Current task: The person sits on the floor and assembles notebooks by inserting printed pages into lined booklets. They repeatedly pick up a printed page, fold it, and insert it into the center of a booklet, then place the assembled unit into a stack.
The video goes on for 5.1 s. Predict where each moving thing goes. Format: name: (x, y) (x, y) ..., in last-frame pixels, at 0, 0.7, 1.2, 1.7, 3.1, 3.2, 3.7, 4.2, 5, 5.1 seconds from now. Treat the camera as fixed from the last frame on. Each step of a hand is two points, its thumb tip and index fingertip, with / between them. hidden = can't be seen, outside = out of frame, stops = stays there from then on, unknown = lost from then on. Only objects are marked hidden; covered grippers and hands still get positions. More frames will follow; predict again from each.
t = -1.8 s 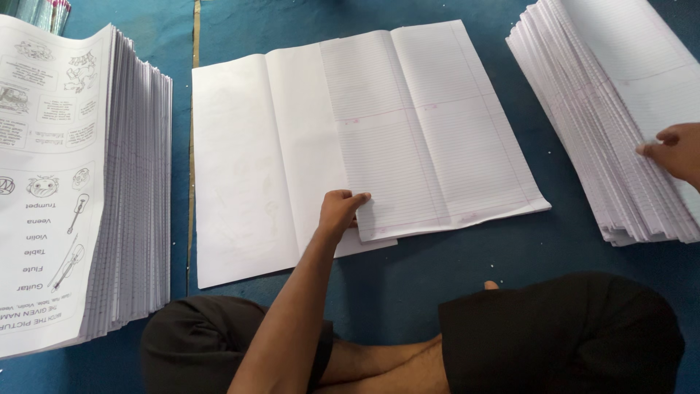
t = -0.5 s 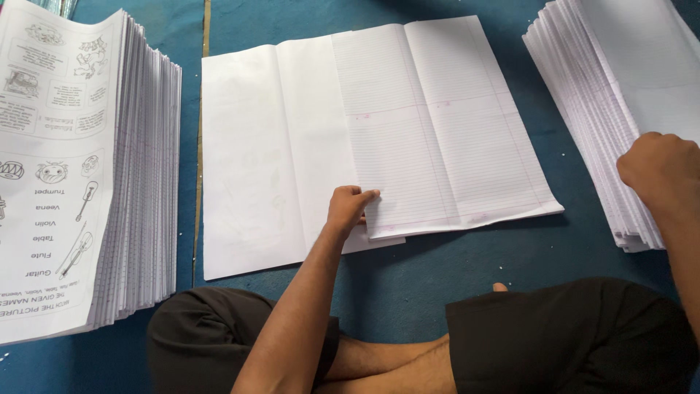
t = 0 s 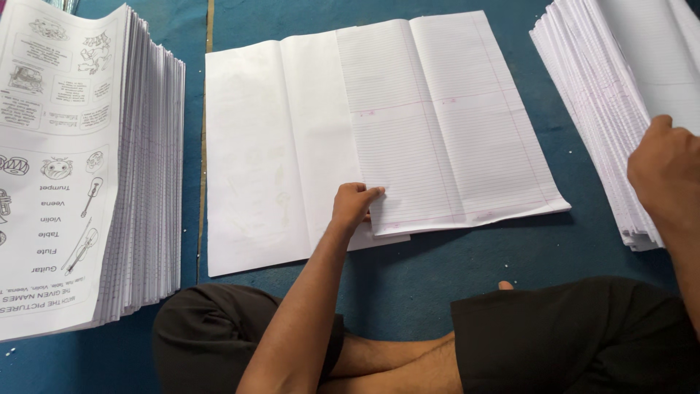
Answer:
folded lined booklet: (662, 66) (525, 100) (498, 103) (494, 105) (491, 104) (492, 104) (481, 107) stops
open lined sheets: (440, 120) (424, 124) (422, 122) (422, 121) (421, 120) (422, 120) (419, 119) (418, 119) (459, 128) (469, 129)
left hand: (382, 188)/(376, 200) (380, 190)/(376, 201) (376, 189)/(372, 200) (376, 189)/(372, 198) (377, 189)/(372, 199) (377, 188)/(372, 198) (375, 188)/(371, 196) (382, 193)/(377, 202) (483, 151)/(485, 169) (484, 159)/(481, 173)
right hand: (649, 150)/(667, 143) (560, 82)/(577, 64) (533, 115)/(536, 103) (525, 118)/(526, 110) (525, 122)/(527, 116) (525, 124)/(527, 115) (528, 138)/(539, 130) (487, 131)/(492, 125) (498, 166)/(511, 159) (526, 164)/(536, 155)

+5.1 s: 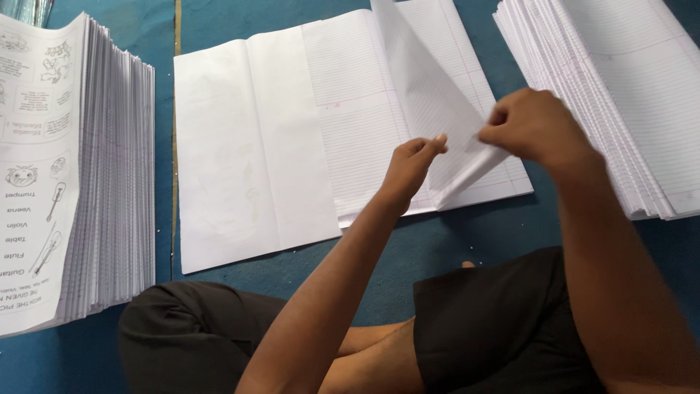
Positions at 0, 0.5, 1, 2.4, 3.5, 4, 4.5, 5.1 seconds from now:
folded lined booklet: (451, 85) (450, 94) (448, 95) (428, 87) (319, 115) (321, 116) (317, 118) (306, 122)
left hand: (443, 138)/(446, 153) (431, 187)/(430, 189) (445, 181)/(444, 187) (417, 179)/(415, 179) (209, 222)/(195, 226) (213, 223)/(197, 223) (201, 205)/(207, 209) (203, 188)/(212, 196)
right hand: (484, 140)/(495, 131) (529, 162)/(531, 160) (518, 171)/(523, 167) (466, 143)/(468, 134) (355, 180)/(356, 172) (359, 182)/(364, 173) (353, 185)/(366, 172) (310, 175)/(326, 161)

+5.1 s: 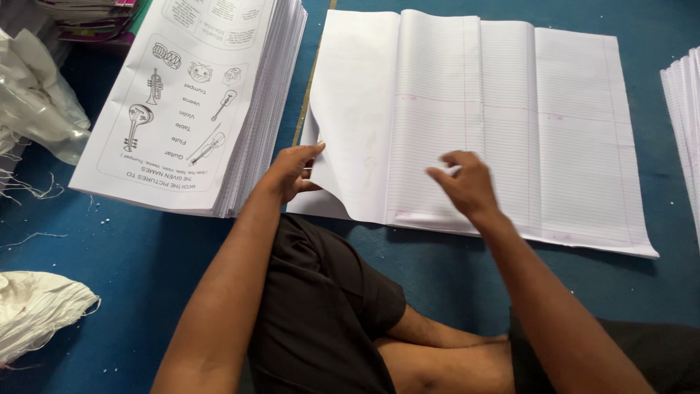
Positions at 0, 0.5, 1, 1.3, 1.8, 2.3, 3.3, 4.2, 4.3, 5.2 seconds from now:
printed sheet with instrument pictures: (377, 113) (361, 114) (362, 114) (364, 114) (358, 117) (369, 118) (443, 120) (445, 122) (446, 121) (425, 122)
left hand: (323, 144)/(319, 155) (333, 147)/(330, 160) (339, 149)/(330, 162) (339, 153)/(334, 161) (332, 154)/(295, 134) (349, 163)/(347, 162) (391, 186)/(387, 189) (409, 193)/(408, 196) (407, 193)/(406, 196) (372, 176)/(369, 176)
right hand: (428, 170)/(443, 161) (335, 174)/(339, 177) (341, 172)/(342, 178) (354, 171)/(352, 176) (358, 162)/(376, 174) (388, 172)/(397, 177) (467, 207)/(479, 215) (462, 222)/(477, 220) (463, 220)/(478, 220) (477, 196)/(480, 214)

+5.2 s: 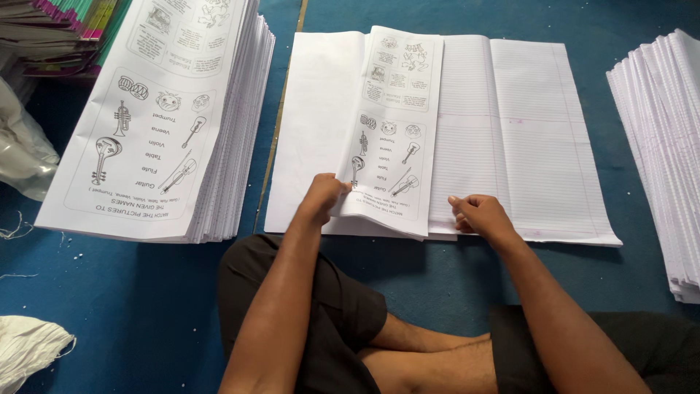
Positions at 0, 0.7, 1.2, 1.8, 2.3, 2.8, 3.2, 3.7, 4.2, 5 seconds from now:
printed sheet with instrument pictures: (394, 131) (394, 128) (390, 123) (391, 132) (374, 127) (374, 75) (406, 65) (412, 66) (414, 64) (326, 31)
left hand: (348, 186)/(347, 186) (350, 182)/(351, 186) (347, 178)/(350, 182) (353, 199)/(351, 201) (338, 152)/(343, 159) (329, 62)/(330, 59) (360, 56)/(366, 53) (360, 103)/(367, 102) (362, 109)/(369, 106) (277, 70)/(279, 70)
right hand: (450, 198)/(455, 215) (437, 143)/(421, 161) (440, 144)/(416, 152) (414, 180)/(416, 176) (405, 173)/(401, 167) (416, 145)/(409, 137) (450, 71)/(460, 53) (449, 86)/(450, 67) (444, 104)/(438, 97) (366, 100)/(364, 91)

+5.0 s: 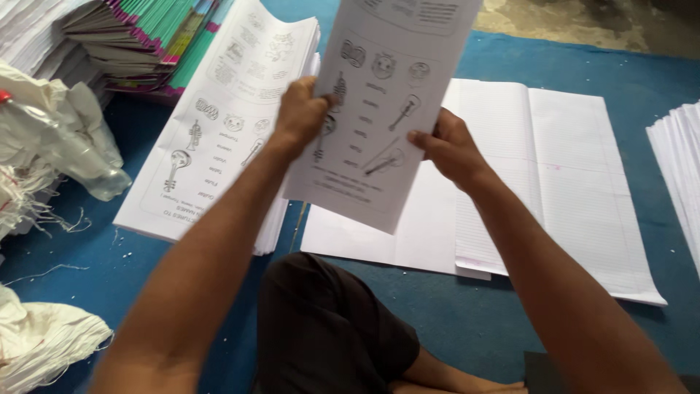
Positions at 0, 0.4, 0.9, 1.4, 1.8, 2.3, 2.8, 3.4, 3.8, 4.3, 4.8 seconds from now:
printed sheet with instrument pictures: (385, 71) (272, 86) (245, 114) (250, 115) (244, 116) stops
left hand: (334, 99)/(335, 99) (229, 109)/(227, 105) (206, 128)/(197, 124) (212, 138)/(192, 126) (207, 147)/(202, 141) (203, 148)/(182, 131) (331, 129)/(325, 91) (438, 220)/(431, 213) (447, 234)/(449, 232) (455, 246)/(453, 236) (457, 245)/(452, 235)
right hand: (411, 132)/(408, 123) (304, 140)/(303, 133) (267, 160)/(286, 149) (278, 159)/(312, 134) (270, 161)/(308, 134) (264, 161)/(301, 138) (365, 166)/(379, 158) (473, 229)/(483, 227) (458, 250)/(475, 248) (458, 260)/(476, 257) (470, 260)/(470, 260)

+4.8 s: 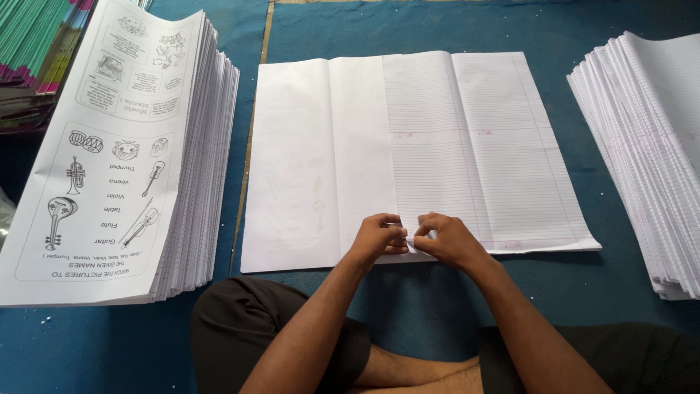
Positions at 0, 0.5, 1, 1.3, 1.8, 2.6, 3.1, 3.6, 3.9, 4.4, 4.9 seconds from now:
left hand: (402, 231)/(398, 221) (402, 224)/(397, 219) (411, 229)/(412, 230) (413, 229)/(411, 229) (416, 233)/(413, 227) (414, 229)/(413, 227) (425, 238)/(420, 227) (431, 234)/(418, 230) (415, 229)/(417, 233) (408, 234)/(410, 242) (416, 233)/(409, 243)
right hand: (418, 245)/(419, 244) (421, 243)/(425, 246) (422, 238)/(427, 241) (424, 227)/(425, 235) (426, 230)/(427, 236) (429, 232)/(428, 236) (431, 227)/(429, 232) (428, 227)/(426, 233) (429, 231)/(426, 236) (423, 233)/(425, 238) (416, 249)/(424, 243)

